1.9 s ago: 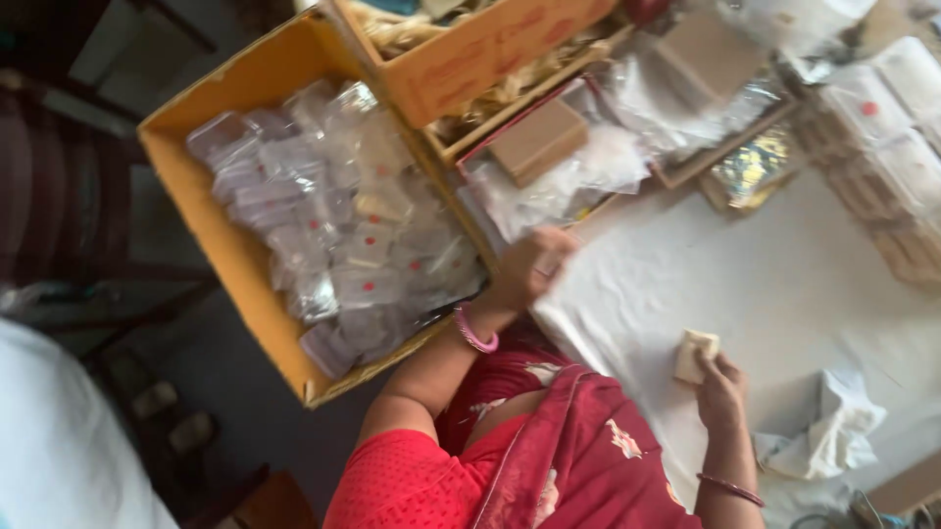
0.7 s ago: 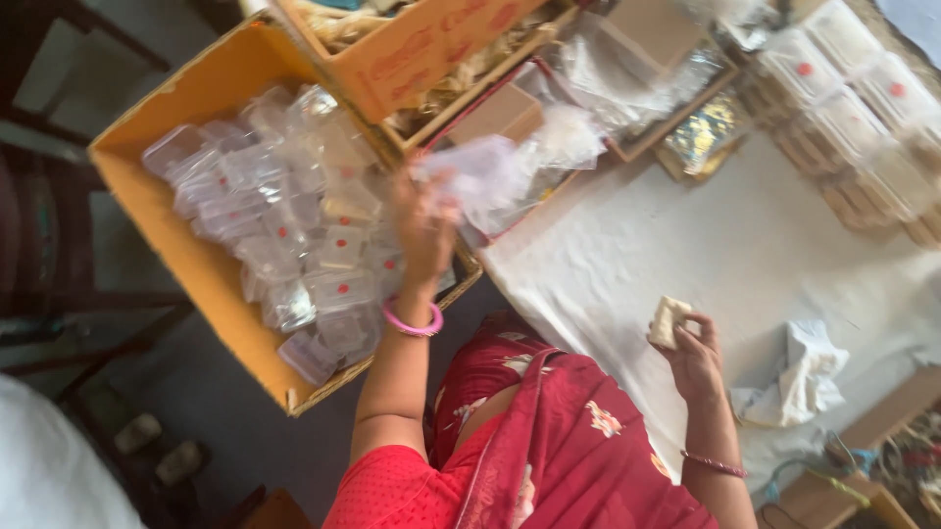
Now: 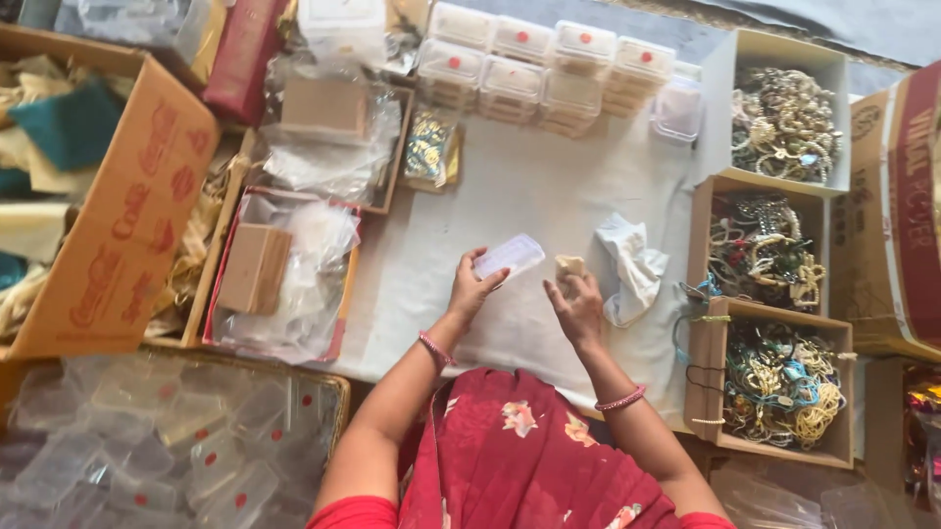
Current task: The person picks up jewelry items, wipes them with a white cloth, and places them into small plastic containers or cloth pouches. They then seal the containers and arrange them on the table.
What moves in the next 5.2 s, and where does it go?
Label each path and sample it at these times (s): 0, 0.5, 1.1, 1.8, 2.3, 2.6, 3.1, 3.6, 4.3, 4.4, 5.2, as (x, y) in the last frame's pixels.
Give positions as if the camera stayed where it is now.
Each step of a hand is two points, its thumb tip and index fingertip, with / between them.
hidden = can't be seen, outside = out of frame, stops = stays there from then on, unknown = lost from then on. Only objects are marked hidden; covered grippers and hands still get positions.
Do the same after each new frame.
small cream cloth pouch: (569, 270) (519, 267) (545, 264) (510, 290) hidden hidden hidden hidden hidden hidden hidden
small clear plastic container with red sticker: (509, 259) (494, 270) (509, 293) (516, 279) (516, 286) (514, 283) (503, 279) (538, 38) (536, 15) (541, 28) (541, 28)
left hand: (511, 276)/(492, 251) (515, 298)/(478, 240) (500, 312)/(478, 269) (501, 314)/(496, 259) (494, 301)/(491, 269) (498, 309)/(493, 283) (496, 309)/(495, 268) (487, 289)/(494, 271) (490, 284)/(489, 279) (491, 284)/(490, 280) (516, 287)/(517, 271)
right hand: (549, 285)/(560, 280) (508, 305)/(514, 275) (540, 287)/(539, 273) (524, 303)/(518, 293) (520, 316)/(541, 282) (525, 319)/(523, 297) (519, 298)/(516, 247) (538, 65)/(543, 4) (523, 53)/outside (518, 89)/(529, 37) (839, 301)/(845, 296)

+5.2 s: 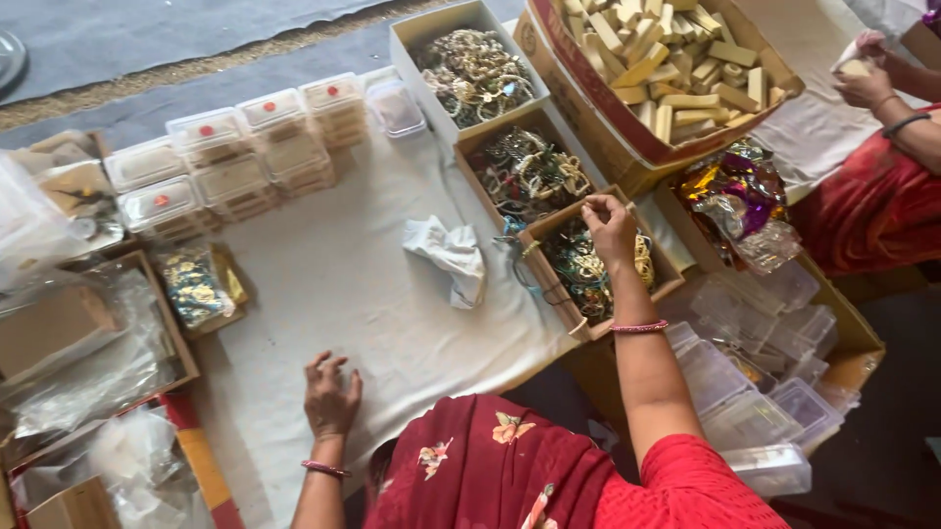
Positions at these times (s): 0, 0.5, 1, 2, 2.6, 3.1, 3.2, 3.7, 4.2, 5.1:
black multi-strand bead necklace: hidden hidden hidden (528, 283) (497, 286) (441, 327) (443, 327) (431, 305) (462, 292) (362, 362)
left hand: (357, 373)/(347, 360) (361, 356)/(347, 349) (348, 368)/(334, 363) (524, 281)/(525, 253) (470, 265)/(474, 265) (387, 327)/(372, 315) (391, 343)/(381, 341) (317, 318)/(326, 316) (353, 311)/(331, 282) (362, 355)/(361, 333)
right hand: (584, 207)/(586, 200) (594, 254)/(588, 242) (565, 290)/(552, 271) (533, 271)/(519, 268) (524, 259)/(517, 249) (621, 192)/(616, 185) (604, 212)/(597, 202) (558, 266)/(558, 258) (651, 230)/(641, 217) (380, 381)/(368, 332)

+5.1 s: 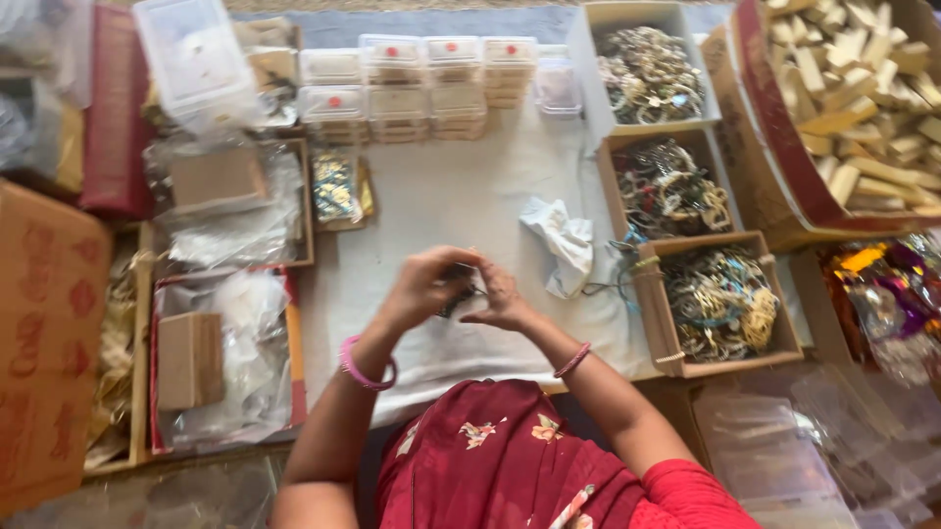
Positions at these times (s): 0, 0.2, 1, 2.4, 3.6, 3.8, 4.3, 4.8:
black multi-strand bead necklace: (457, 289) (448, 275) (425, 300) (446, 295) (443, 281) (437, 285) (442, 279) (442, 277)
white wiping cloth: (560, 244) (560, 244) (560, 244) (560, 244) (559, 244) (445, 252) (541, 224) (542, 229)
left hand: (469, 277)/(476, 258) (427, 238)/(432, 220) (322, 298)/(322, 301) (321, 299)/(329, 318) (352, 308)/(342, 310) (346, 303)/(339, 305) stops
right hand: (459, 317)/(464, 268) (445, 309)/(443, 297) (512, 284)/(514, 273) (569, 282)/(568, 292) (562, 263)/(554, 248) (484, 282)/(463, 257) (552, 255)/(560, 218) (683, 262)/(678, 257)

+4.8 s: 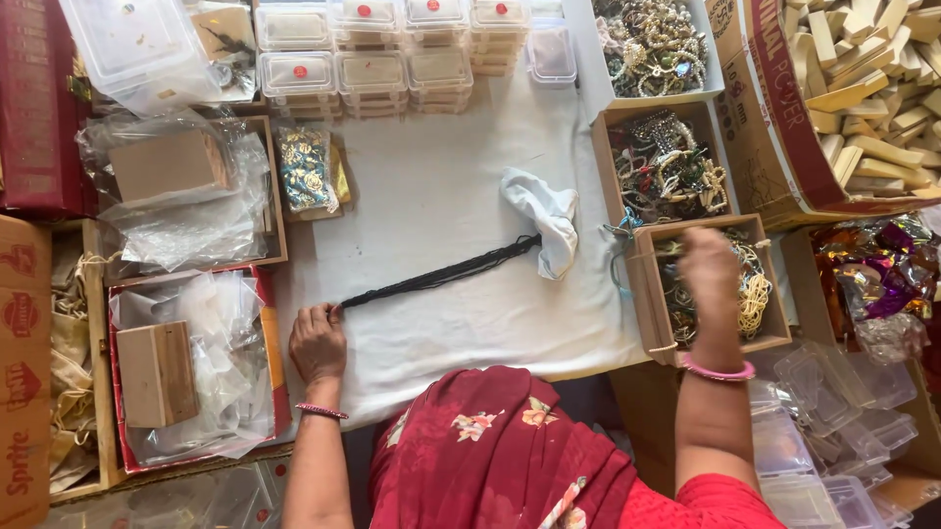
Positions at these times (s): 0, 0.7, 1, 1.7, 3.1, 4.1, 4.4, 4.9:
black multi-strand bead necklace: (440, 275) (439, 277) (436, 278) (421, 282) (448, 274) (437, 278) (450, 275) (430, 279)
white wiping cloth: (544, 216) (544, 216) (544, 216) (432, 256) (406, 281) (544, 213) (364, 290) (525, 213)
turquoise and dark cord necklace: (625, 226) (650, 204) (639, 162) (646, 192) stops
right hand: (691, 254)/(686, 249) (707, 162)/(710, 155) (629, 161)/(646, 137) (471, 277)/(448, 257) (447, 292)/(424, 274) (561, 241)/(547, 215) (392, 305)/(366, 293) (544, 239)/(531, 212)

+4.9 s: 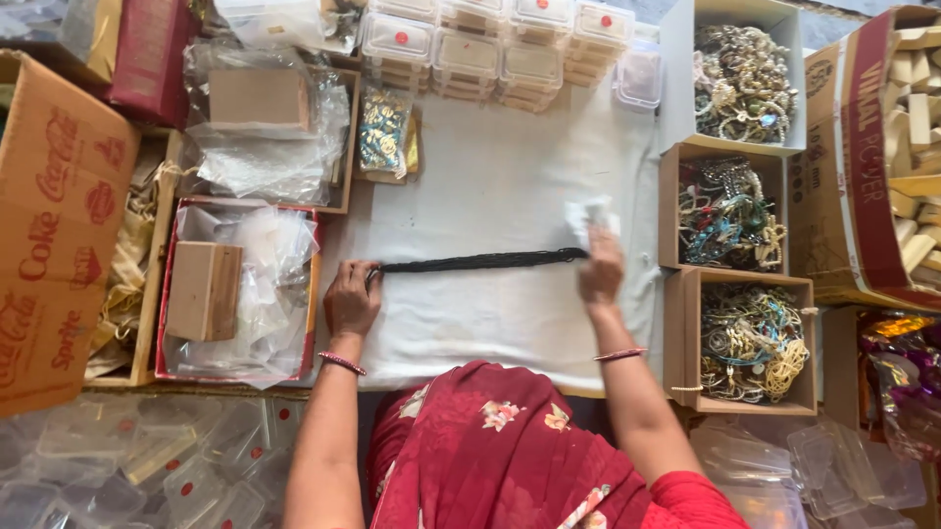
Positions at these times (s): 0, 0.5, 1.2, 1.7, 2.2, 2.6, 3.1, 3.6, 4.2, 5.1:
black multi-strand bead necklace: (479, 262) (476, 259) (509, 262) (527, 272) (472, 295) (481, 281) (464, 277) (487, 288) (462, 266) (471, 287)
white wiping cloth: (591, 220) (513, 242) (633, 234) stops
left hand: (378, 273)/(374, 265) (384, 274)/(380, 266) (439, 277)/(429, 266) (469, 303)/(475, 282) (444, 239)/(460, 247) (470, 264)/(475, 294) (462, 256)/(459, 265) (478, 266)/(483, 282) (468, 267)/(471, 269) (482, 298)/(480, 285)
right hand: (596, 251)/(591, 222) (544, 267)/(523, 248) (423, 304)/(421, 243) (465, 291)/(462, 283) (457, 308)/(462, 303) (480, 279)/(485, 279) (460, 301)/(467, 305) (496, 255)/(479, 266) (472, 294)/(468, 286) (473, 286)/(465, 271)

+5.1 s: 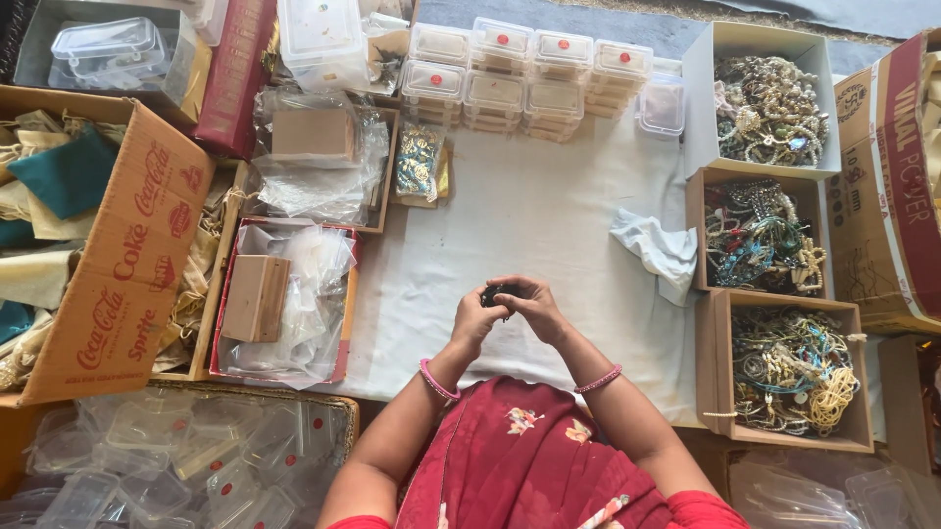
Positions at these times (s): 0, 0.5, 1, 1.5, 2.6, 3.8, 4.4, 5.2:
black multi-strand bead necklace: (497, 298) (513, 294) (526, 293) (539, 285) (535, 290) (559, 302) (556, 305) (550, 306)
small clear plastic bag: hidden hidden hidden hidden (405, 174) (469, 273) (469, 268) (482, 258)
left hand: (507, 309)/(506, 298) (512, 306)/(517, 296) (523, 294)/(516, 264) (529, 299)/(530, 266) (405, 153)/(408, 149) (523, 294)/(509, 272) (523, 295)/(511, 275) (503, 302)/(510, 281)
right hand: (498, 297)/(491, 283) (510, 291)/(504, 282) (524, 279)/(520, 271) (549, 268)/(522, 264) (545, 271)/(528, 265) (572, 284)/(556, 277) (570, 286)/(554, 279) (561, 287)/(544, 281)

